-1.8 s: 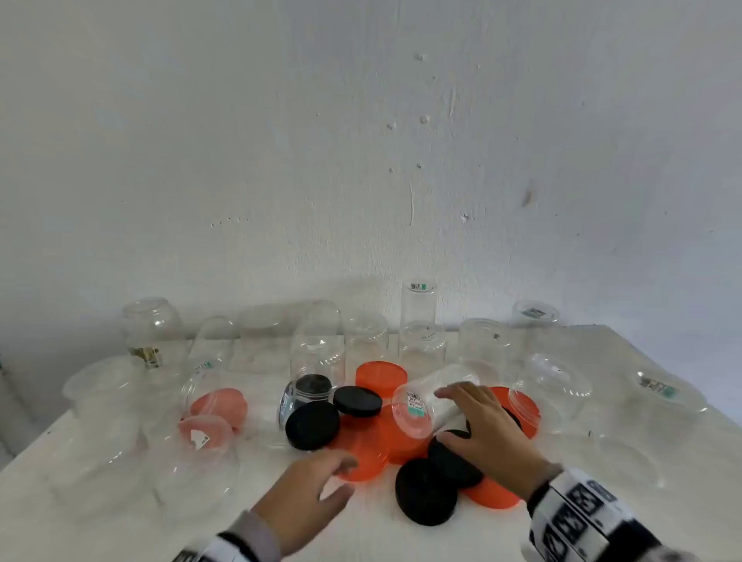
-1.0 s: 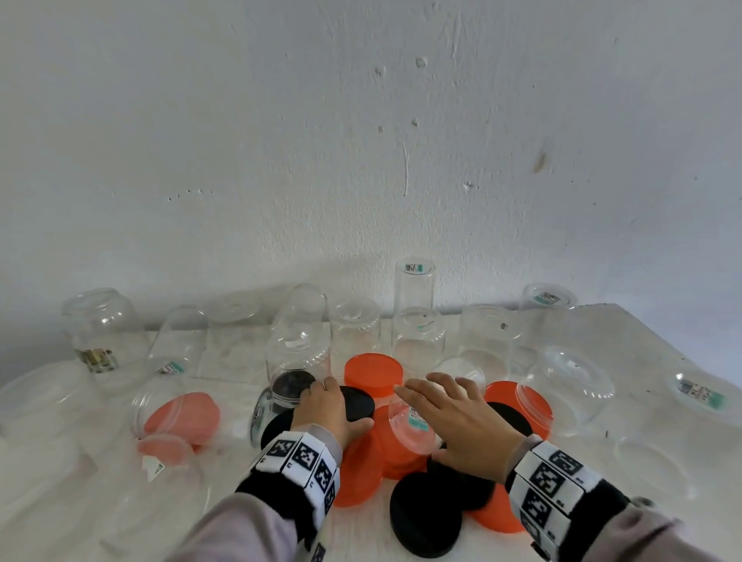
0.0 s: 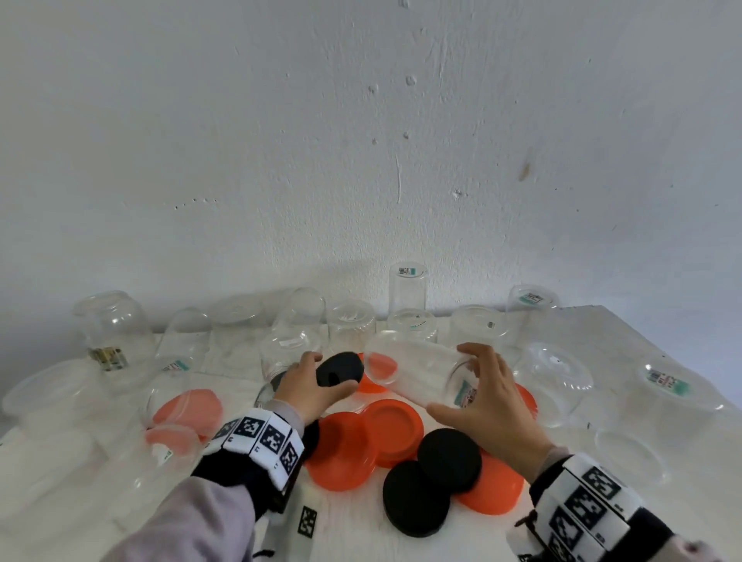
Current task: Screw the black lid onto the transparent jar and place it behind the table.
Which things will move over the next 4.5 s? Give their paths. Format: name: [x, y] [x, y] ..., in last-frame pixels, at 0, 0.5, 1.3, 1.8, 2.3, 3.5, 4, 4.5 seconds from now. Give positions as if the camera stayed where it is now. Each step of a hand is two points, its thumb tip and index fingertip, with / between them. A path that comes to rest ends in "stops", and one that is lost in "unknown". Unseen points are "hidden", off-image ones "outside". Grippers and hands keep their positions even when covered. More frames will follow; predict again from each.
transparent plastic jar: [420, 370] [379, 394] [346, 469] [351, 464] [353, 475] [348, 477] [348, 469] [347, 471]
black lid: [339, 371] [311, 343] [313, 358] [335, 396] [351, 419] [348, 422] stops
left hand: [357, 382]/[320, 354] [323, 347]/[291, 327] [322, 365]/[294, 337] [348, 414]/[324, 360] [368, 448]/[343, 372] [374, 486]/[335, 398] [365, 469]/[332, 396] [365, 468]/[334, 398]
right hand: [426, 410]/[456, 351] [395, 422]/[410, 407] [347, 560]/[353, 451] [352, 526]/[355, 433] [349, 501]/[348, 405] [346, 450]/[324, 365] [346, 445]/[304, 387] [336, 449]/[298, 396]

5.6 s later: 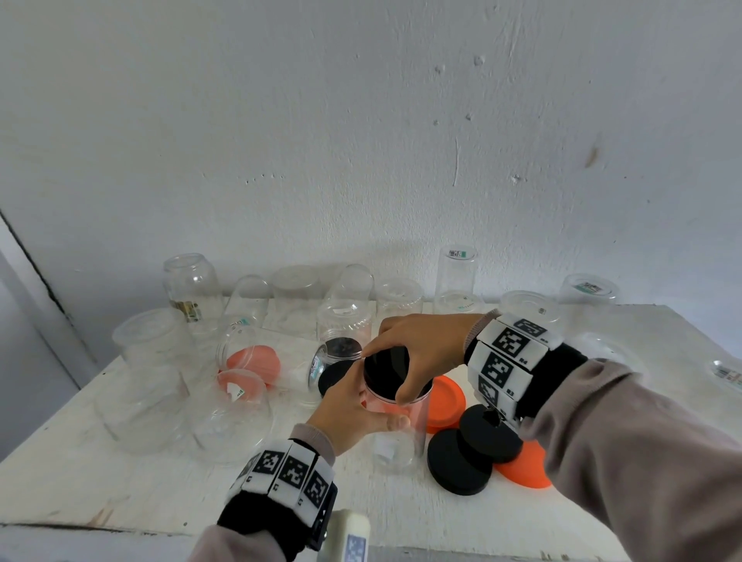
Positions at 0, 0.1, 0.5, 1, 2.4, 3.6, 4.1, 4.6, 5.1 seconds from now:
right hand: [389, 396]/[356, 354] [383, 399]/[355, 356] [374, 402]/[365, 366] [380, 404]/[359, 351] [377, 403]/[367, 358] [393, 408]/[357, 356] [400, 408]/[358, 355] [365, 399]/[388, 358] [377, 404]/[370, 358]

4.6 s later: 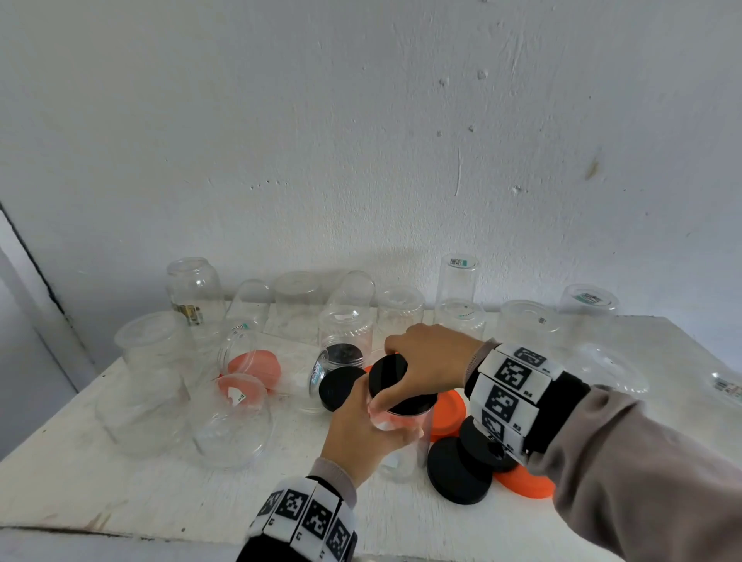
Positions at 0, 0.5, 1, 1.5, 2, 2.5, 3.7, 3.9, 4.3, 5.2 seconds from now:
right hand: [367, 406]/[390, 365] [379, 411]/[372, 364] [396, 410]/[361, 364] [392, 417]/[356, 361] [381, 415]/[364, 364] [371, 412]/[377, 362] [387, 415]/[376, 369] [385, 415]/[378, 366] [377, 408]/[383, 364] [375, 406]/[386, 359]

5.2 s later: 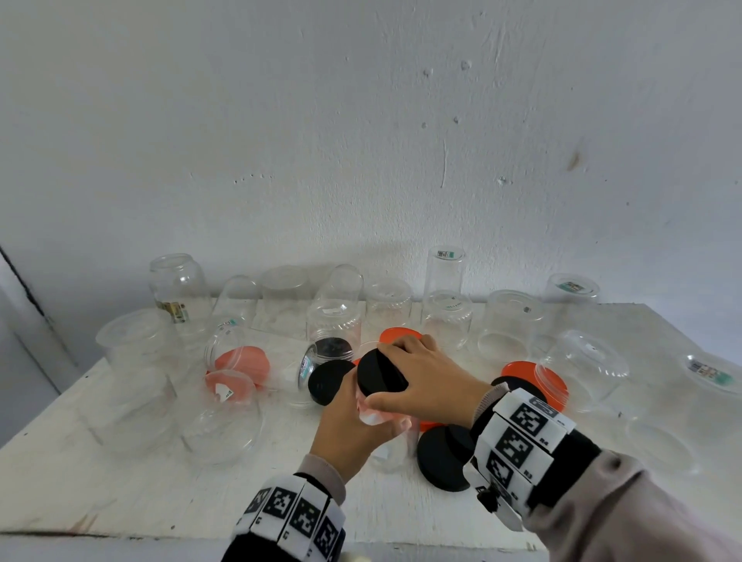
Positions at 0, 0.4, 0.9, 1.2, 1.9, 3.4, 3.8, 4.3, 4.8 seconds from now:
transparent plastic jar: [387, 422] [390, 420] [575, 250] [647, 269] [620, 306] [628, 311] stops
black lid: [388, 375] [393, 375] [613, 219] [671, 245] [627, 275] [640, 278] stops
transparent plastic jar: [264, 359] [264, 359] [264, 359] [264, 359] [263, 346] [337, 316] [366, 332] [371, 348] [392, 388]
black lid: [471, 438] [471, 438] [471, 438] [471, 438] [471, 438] [471, 438] [473, 430] [474, 381] [462, 333]
left hand: [408, 421]/[382, 366] [400, 430]/[382, 365] [288, 401]/[315, 337] [283, 367]/[324, 327] [275, 400]/[286, 333] [352, 350]/[313, 267] [365, 375]/[332, 314] [374, 401]/[328, 341] [384, 450]/[363, 389]
right hand: [363, 397]/[373, 351] [367, 404]/[372, 357] [572, 243]/[602, 203] [638, 260]/[698, 230] [608, 286]/[631, 287] [463, 386]/[459, 345] [479, 464]/[455, 406] [463, 409]/[454, 351] [445, 350]/[444, 302]

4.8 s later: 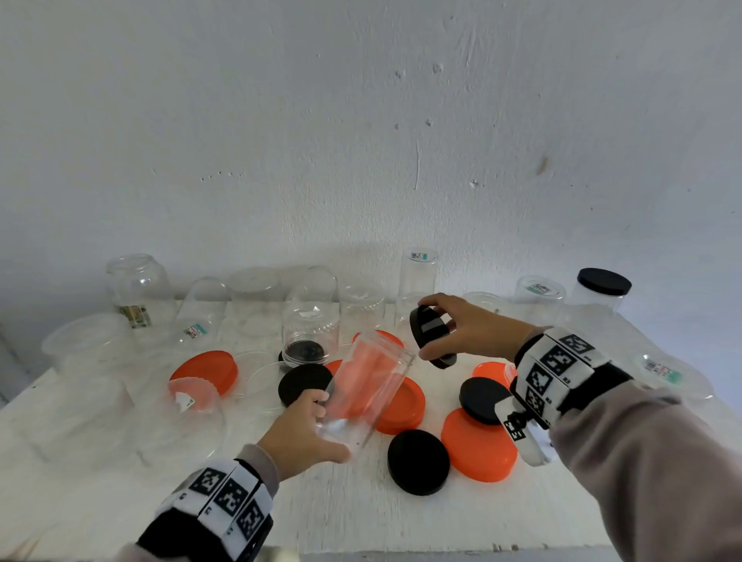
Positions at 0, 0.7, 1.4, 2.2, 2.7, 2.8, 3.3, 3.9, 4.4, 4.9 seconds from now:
transparent plastic jar: [363, 392] [371, 415] [365, 411] [362, 419] stops
black lid: [432, 336] [394, 362] [374, 366] [366, 372] stops
left hand: [352, 457]/[333, 394] [366, 475]/[352, 399] [392, 429]/[373, 362] [388, 431]/[360, 367] [388, 426]/[360, 370] [388, 426]/[360, 370] [389, 428]/[361, 367] [388, 429]/[360, 366] [388, 426]/[358, 381] [391, 425]/[360, 368]
right hand: [415, 353]/[414, 305] [385, 387]/[363, 332] [370, 395]/[338, 339] [354, 401]/[328, 351] [335, 402]/[357, 357] [332, 402]/[358, 358] [347, 404]/[336, 353] [367, 406]/[332, 352] [333, 400]/[365, 357] [353, 406]/[343, 355]

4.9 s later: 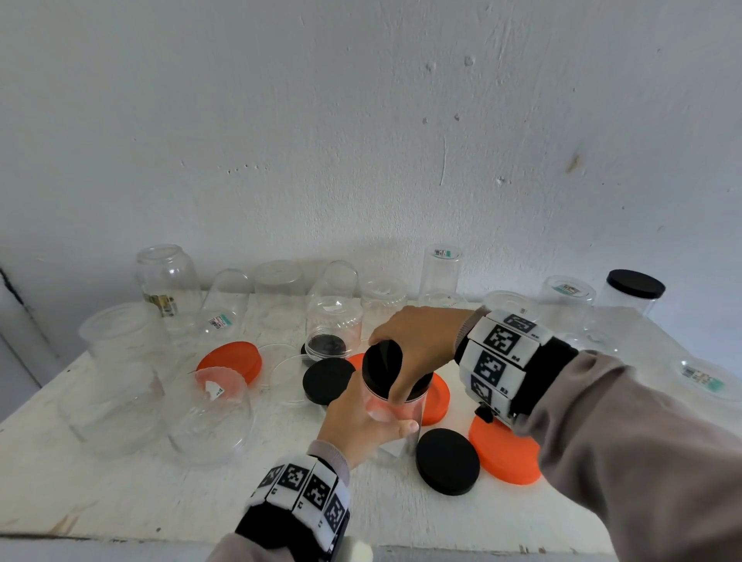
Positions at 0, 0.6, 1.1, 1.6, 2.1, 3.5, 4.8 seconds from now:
right hand: [383, 402]/[370, 350] [399, 406]/[365, 348] [381, 405]/[375, 355] [382, 407]/[377, 356] [388, 402]/[372, 352] [379, 406]/[363, 355] [402, 404]/[353, 357]

